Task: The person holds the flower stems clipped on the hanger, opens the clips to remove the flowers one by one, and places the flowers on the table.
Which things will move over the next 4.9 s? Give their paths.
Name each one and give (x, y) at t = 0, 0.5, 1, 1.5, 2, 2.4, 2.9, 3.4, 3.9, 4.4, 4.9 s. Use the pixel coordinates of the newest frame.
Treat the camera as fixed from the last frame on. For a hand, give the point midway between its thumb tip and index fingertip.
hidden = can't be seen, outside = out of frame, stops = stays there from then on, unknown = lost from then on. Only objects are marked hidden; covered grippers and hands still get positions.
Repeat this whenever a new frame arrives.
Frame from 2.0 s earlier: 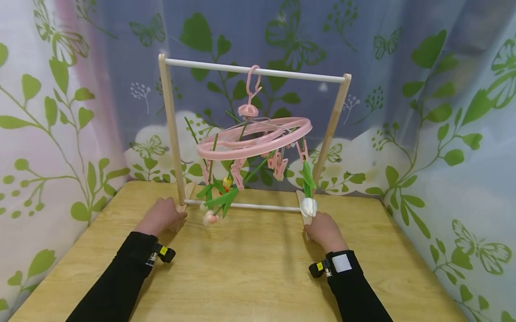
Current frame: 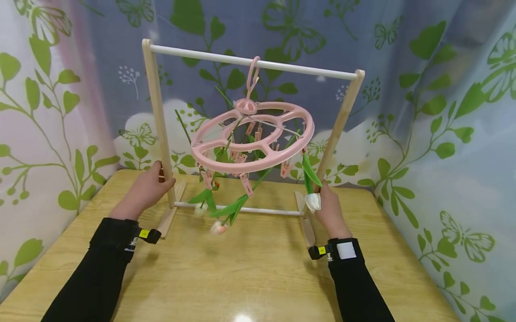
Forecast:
pink round clip hanger: (252, 136) (252, 136) (252, 136) (260, 143) (249, 143) (247, 146) stops
left hand: (177, 174) (173, 182) (171, 177) (246, 180) (240, 177) (225, 172) (227, 167) (218, 167) (235, 173) (240, 190) (238, 205)

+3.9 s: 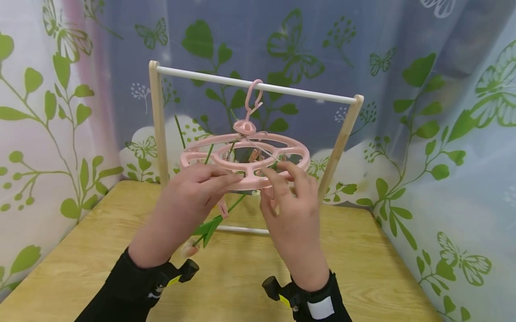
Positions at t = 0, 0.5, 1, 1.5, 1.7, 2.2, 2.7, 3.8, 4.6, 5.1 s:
pale pink tulip: (214, 224) (214, 224) (235, 216) (228, 223) (223, 221) (226, 224) (230, 224) (228, 227) stops
left hand: (236, 184) (240, 200) (237, 216) (227, 220) (224, 220) (231, 222) (235, 225) (228, 226) (224, 227) (223, 227)
right hand: (264, 180) (267, 178) (271, 178) (275, 178) (276, 180) (248, 205) (250, 207) (264, 212) (268, 223) (264, 224)

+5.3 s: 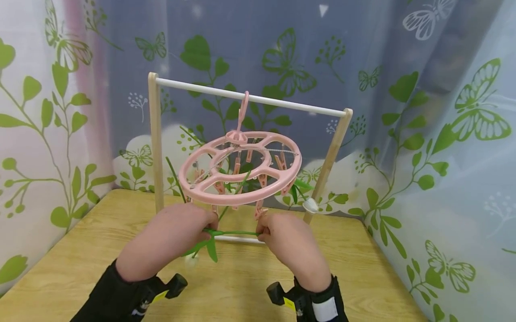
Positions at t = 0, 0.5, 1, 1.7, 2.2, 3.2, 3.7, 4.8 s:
pale pink tulip: (221, 233) (222, 235) (221, 239) (221, 242) (222, 241) (222, 247) (221, 249) (222, 254)
left hand: (217, 234) (216, 237) (214, 240) (214, 242) (216, 240) (212, 244) (214, 247) (214, 253)
right hand: (257, 232) (257, 235) (256, 238) (255, 239) (255, 241) (253, 246) (252, 248) (251, 254)

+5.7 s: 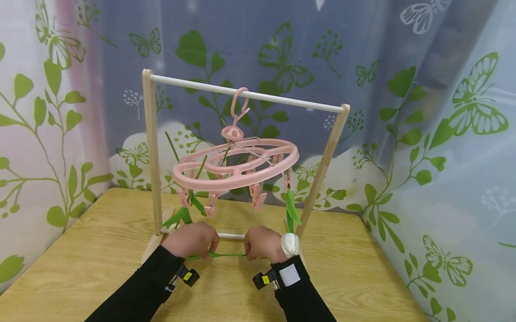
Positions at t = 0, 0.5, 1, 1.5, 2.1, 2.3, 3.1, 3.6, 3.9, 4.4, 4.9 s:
pale pink tulip: (221, 255) (220, 256) (220, 257) (222, 255) (222, 257) (224, 256) (223, 257) (214, 247) stops
left hand: (214, 252) (213, 254) (213, 255) (213, 255) (209, 253) (209, 251) (212, 253) (219, 247) (221, 249) (237, 218) (225, 181)
right hand: (249, 253) (249, 255) (248, 258) (248, 258) (248, 259) (248, 258) (248, 258) (257, 244) (276, 227) (295, 188) (278, 168)

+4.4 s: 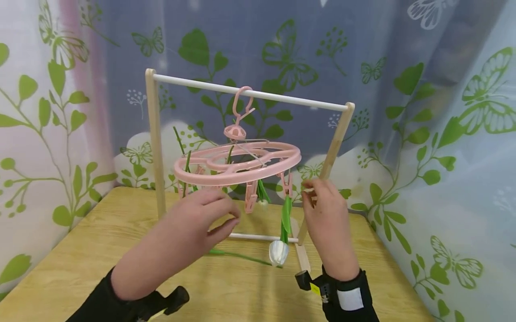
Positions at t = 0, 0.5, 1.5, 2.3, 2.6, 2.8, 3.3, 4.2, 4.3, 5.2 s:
left hand: (240, 219) (227, 181) (227, 183) (228, 181) (224, 184) (226, 186) (224, 186) (227, 188) (228, 188) (236, 188)
right hand: (299, 188) (281, 168) (266, 176) (266, 180) (270, 179) (266, 181) (262, 184) (266, 184) stops

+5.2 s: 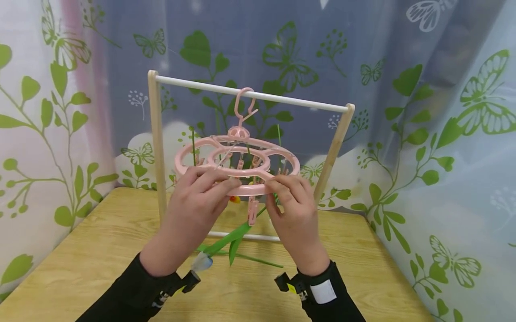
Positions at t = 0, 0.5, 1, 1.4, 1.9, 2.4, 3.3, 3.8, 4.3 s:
bluish white tulip: (238, 233) (238, 233) (238, 233) (238, 233) (238, 233) (238, 233) (224, 227) stops
left hand: (238, 187) (230, 189) (235, 188) (230, 189) (233, 189) (233, 192) (230, 225) stops

